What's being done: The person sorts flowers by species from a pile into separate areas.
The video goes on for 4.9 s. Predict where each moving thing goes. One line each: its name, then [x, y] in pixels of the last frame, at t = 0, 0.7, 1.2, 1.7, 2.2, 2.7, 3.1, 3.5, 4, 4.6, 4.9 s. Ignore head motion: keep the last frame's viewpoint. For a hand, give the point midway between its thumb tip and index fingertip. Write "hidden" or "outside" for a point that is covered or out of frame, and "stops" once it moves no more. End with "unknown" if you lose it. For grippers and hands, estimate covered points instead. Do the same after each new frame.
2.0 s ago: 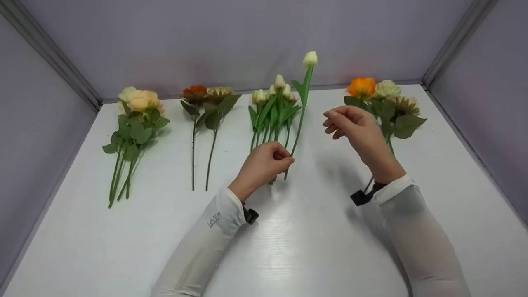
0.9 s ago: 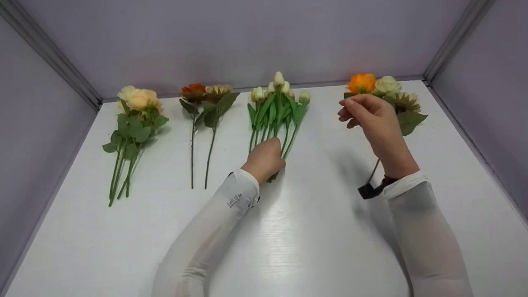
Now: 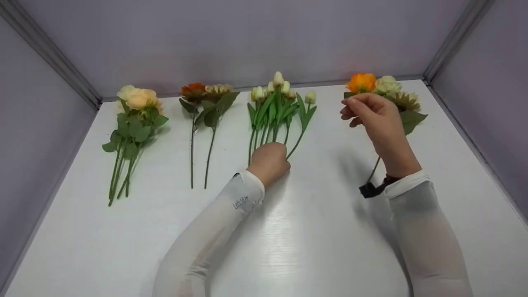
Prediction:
cream sunflower with brown stem: [405, 120] [405, 120] [405, 120] [405, 120] [405, 120] [397, 119] [396, 111] [358, 87] [330, 94] [318, 102] [282, 97]
left hand: [282, 163] [285, 159] [330, 152] [356, 183] [352, 183] [347, 180] [337, 165] [329, 151] [324, 153] [316, 149] [280, 140]
right hand: [346, 102] [357, 97] [408, 94] [395, 130] [388, 137] [389, 136] [389, 121] [354, 103] [330, 109] [326, 109] [316, 115]

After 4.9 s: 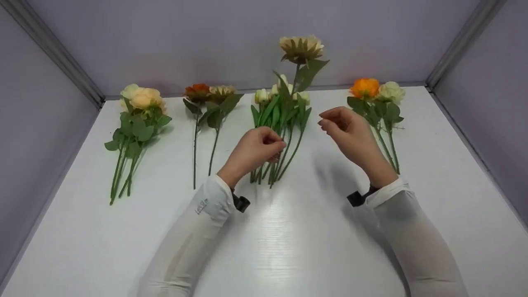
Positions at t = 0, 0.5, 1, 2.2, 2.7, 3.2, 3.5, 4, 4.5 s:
cream sunflower with brown stem: [290, 101] [207, 111] [197, 117] stops
orange rose: [372, 118] [372, 118] [372, 118] [372, 118] [372, 118] [372, 118] [373, 115] [374, 113] [357, 88]
left hand: [284, 143] [211, 140] [204, 147] [255, 125] [343, 165] [352, 182] [350, 181] [343, 175] [326, 146]
right hand: [321, 119] [303, 132] [305, 132] [347, 110] [397, 113] [392, 145] [387, 147] [390, 142] [360, 123]

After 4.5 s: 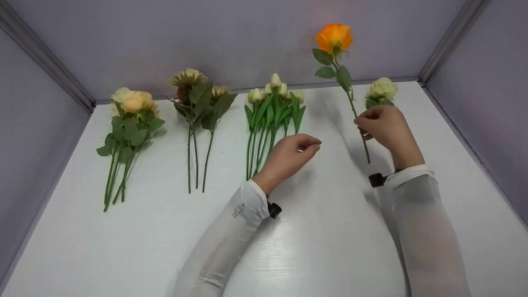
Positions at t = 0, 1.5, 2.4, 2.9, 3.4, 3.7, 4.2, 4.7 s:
orange rose: [347, 89] [245, 94] [104, 125] [113, 128] [112, 122] stops
left hand: [321, 145] [253, 108] [112, 133] [118, 141] [111, 133] [135, 101] [268, 118] [342, 172]
right hand: [354, 121] [298, 137] [299, 135] [298, 136] [299, 135] [320, 121] [389, 107] [394, 134]

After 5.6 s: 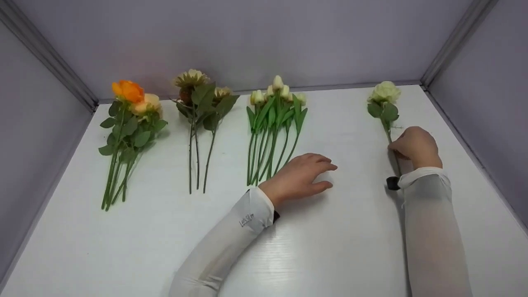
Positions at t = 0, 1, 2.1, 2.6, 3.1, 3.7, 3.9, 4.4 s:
pale green-white rose: [385, 119] [295, 96] [226, 88] [119, 111] [136, 129] [138, 130] [140, 126] [122, 125]
left hand: [333, 175] [293, 121] [237, 110] [122, 128] [127, 146] [126, 146] [128, 143] [123, 139]
right hand: [393, 151] [311, 136] [300, 136] [288, 145] [290, 145] stops

